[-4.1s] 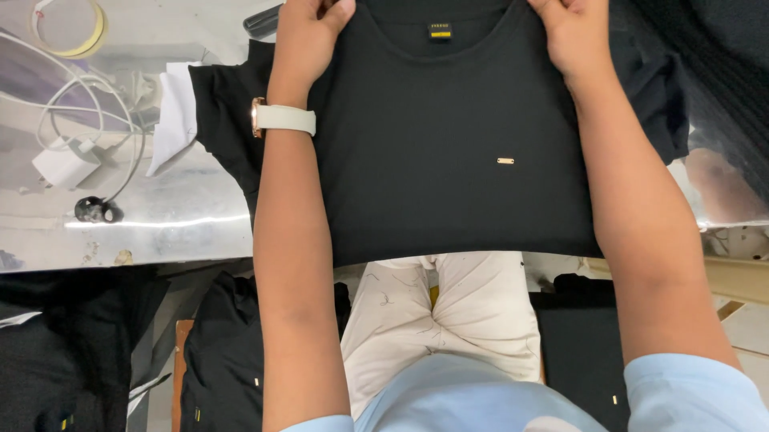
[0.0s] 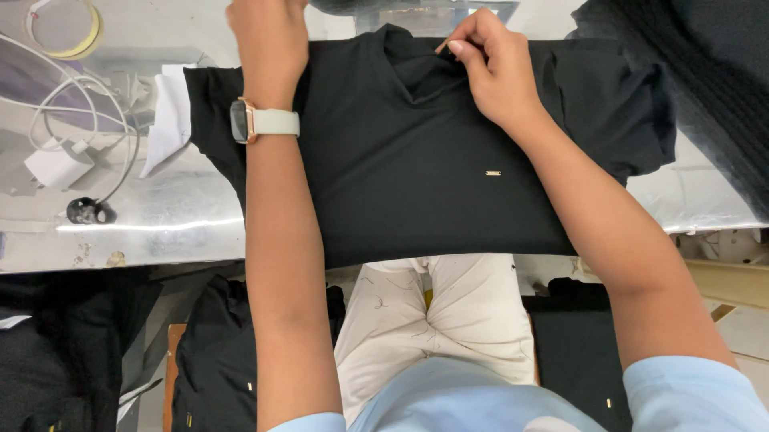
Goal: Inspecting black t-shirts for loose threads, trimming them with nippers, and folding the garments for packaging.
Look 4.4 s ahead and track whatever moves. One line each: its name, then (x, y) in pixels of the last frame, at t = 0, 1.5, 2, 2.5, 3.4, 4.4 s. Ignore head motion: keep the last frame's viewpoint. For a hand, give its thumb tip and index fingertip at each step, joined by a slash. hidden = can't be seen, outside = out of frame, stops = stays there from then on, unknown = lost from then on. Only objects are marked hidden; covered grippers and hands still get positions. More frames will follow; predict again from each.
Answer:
black thread nippers with yellow band: hidden (439, 57) (421, 23) (405, 59) (400, 36) (387, 28)
right hand: (458, 40)/(454, 46) (441, 74)/(450, 51) (439, 82)/(438, 77) (438, 83)/(436, 75) (457, 51)/(473, 66) (429, 75)/(438, 58)

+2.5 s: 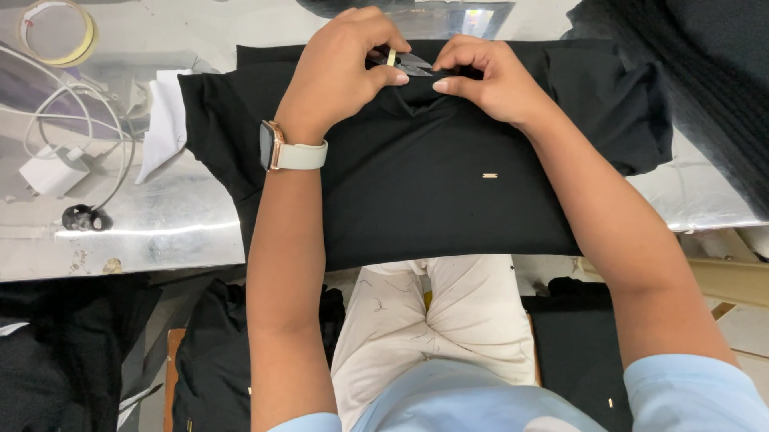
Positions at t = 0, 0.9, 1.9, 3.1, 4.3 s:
black thread nippers with yellow band: (400, 61) (395, 38) (381, 31) (431, 59) (404, 52)
left hand: (406, 75)/(404, 57) (416, 66)/(405, 26) (399, 47)/(375, 37) (428, 63)/(420, 58) (417, 60)/(404, 54)
right hand: (434, 84)/(431, 77) (451, 53)/(468, 68) (424, 77)/(433, 60) (424, 71)/(448, 70) (414, 78)/(430, 72)

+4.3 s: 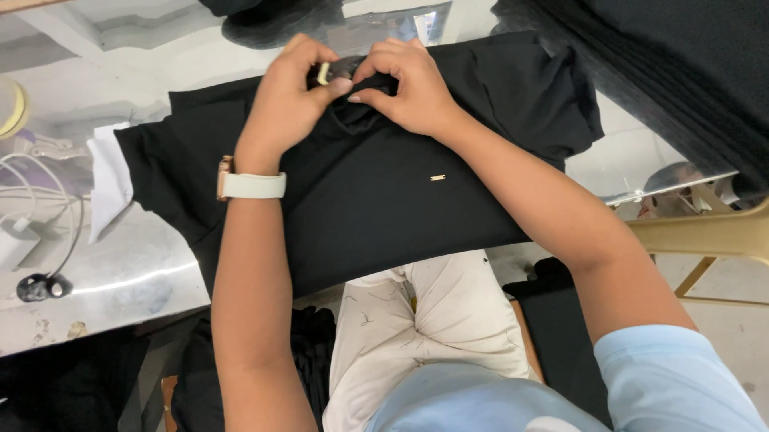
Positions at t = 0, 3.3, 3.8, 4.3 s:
black t-shirt: (379, 180) (326, 208) (359, 177) (387, 151)
black thread nippers with yellow band: (332, 73) hidden hidden (348, 45)
left hand: (346, 78)/(332, 75) (308, 209)/(289, 209) unknown

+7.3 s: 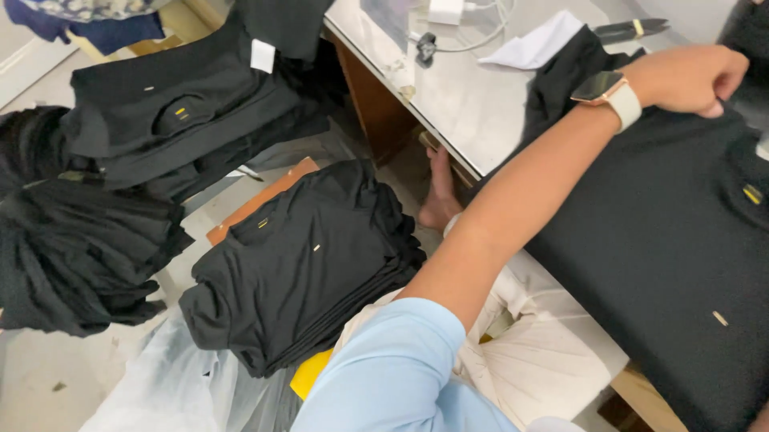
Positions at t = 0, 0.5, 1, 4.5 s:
black t-shirt: (673, 246) (667, 229) (671, 254) (674, 249)
left hand: (718, 112)/(716, 93) (728, 115)/(693, 88) (685, 93)/(636, 71) (694, 130)/(714, 127)

